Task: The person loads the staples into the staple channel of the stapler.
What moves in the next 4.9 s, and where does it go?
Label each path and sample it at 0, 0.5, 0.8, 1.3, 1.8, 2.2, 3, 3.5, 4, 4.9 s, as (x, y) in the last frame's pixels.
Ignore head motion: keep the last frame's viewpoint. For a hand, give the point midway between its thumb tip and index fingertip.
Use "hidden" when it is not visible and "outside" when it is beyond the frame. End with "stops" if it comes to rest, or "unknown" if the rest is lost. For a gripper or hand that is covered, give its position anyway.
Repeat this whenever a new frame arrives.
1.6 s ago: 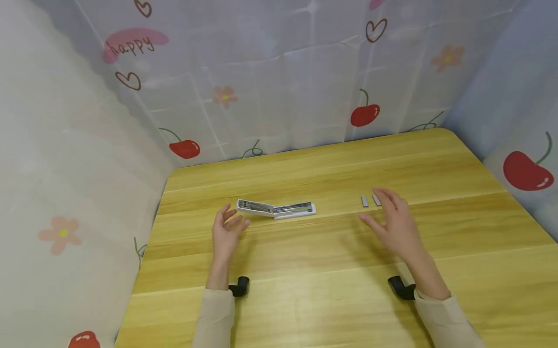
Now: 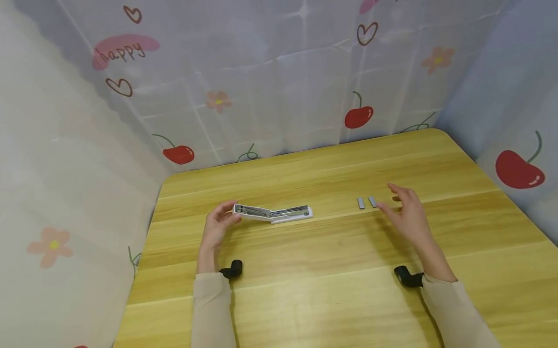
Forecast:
silver staple strip: (372, 202) (372, 202) (372, 202) (372, 202) (372, 201) (371, 201) (370, 198) (367, 196) (356, 195) (327, 195)
right hand: (386, 195) (381, 194) (381, 198) (379, 202) (378, 203) (378, 203) (376, 200) (373, 197) (362, 196) (333, 196)

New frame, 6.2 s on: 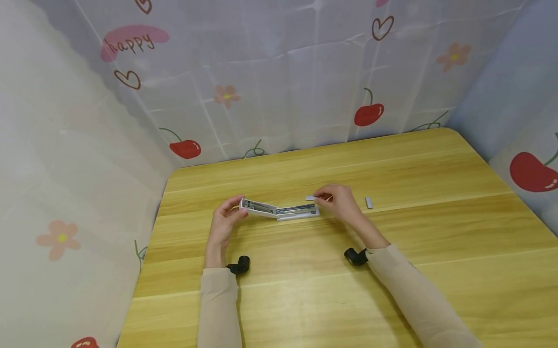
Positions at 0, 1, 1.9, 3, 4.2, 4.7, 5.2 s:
silver staple strip: (311, 198) (308, 204) (306, 206) (298, 208) stops
right hand: (316, 199) (313, 204) (311, 207) (303, 208) (303, 208) (311, 206) (330, 201)

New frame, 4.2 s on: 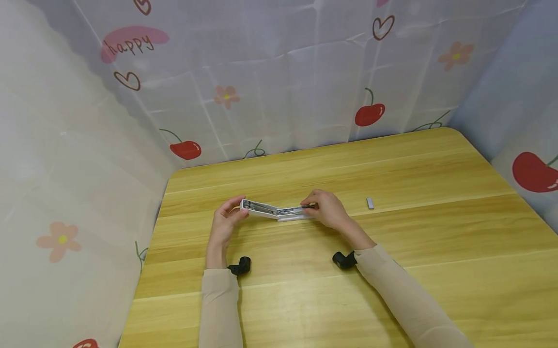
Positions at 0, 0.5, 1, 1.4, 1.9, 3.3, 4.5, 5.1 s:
right hand: (304, 209) (312, 207) (331, 202) (351, 196) (370, 194) (372, 206) (375, 205) (376, 203)

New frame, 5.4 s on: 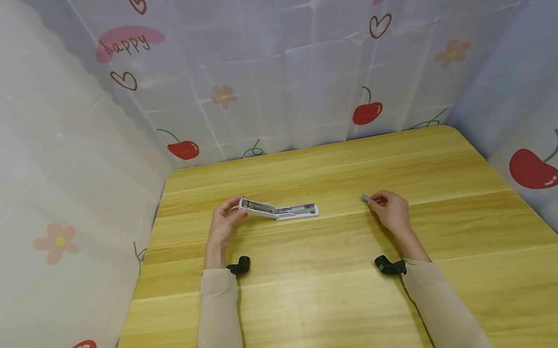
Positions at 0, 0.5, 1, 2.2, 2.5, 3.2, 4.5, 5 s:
silver staple strip: (367, 198) (365, 196) (360, 194) (346, 192) (342, 191) (330, 192) (313, 200) (311, 203)
right hand: (373, 200) (371, 197) (366, 196) (352, 193) (348, 192) (336, 192) (318, 201) (317, 203)

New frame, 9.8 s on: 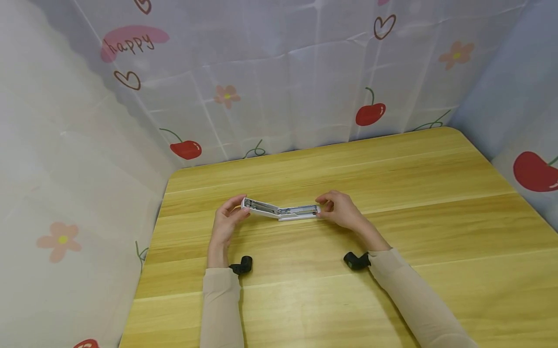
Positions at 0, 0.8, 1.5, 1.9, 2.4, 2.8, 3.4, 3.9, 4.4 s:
white stapler: (281, 213) (280, 212) (281, 212) (281, 212) (282, 212) (283, 211) (284, 211) (286, 210) (292, 209)
left hand: (250, 203) (250, 203) (250, 203) (250, 202) (256, 198) (260, 196) (270, 193) (282, 191) (299, 193)

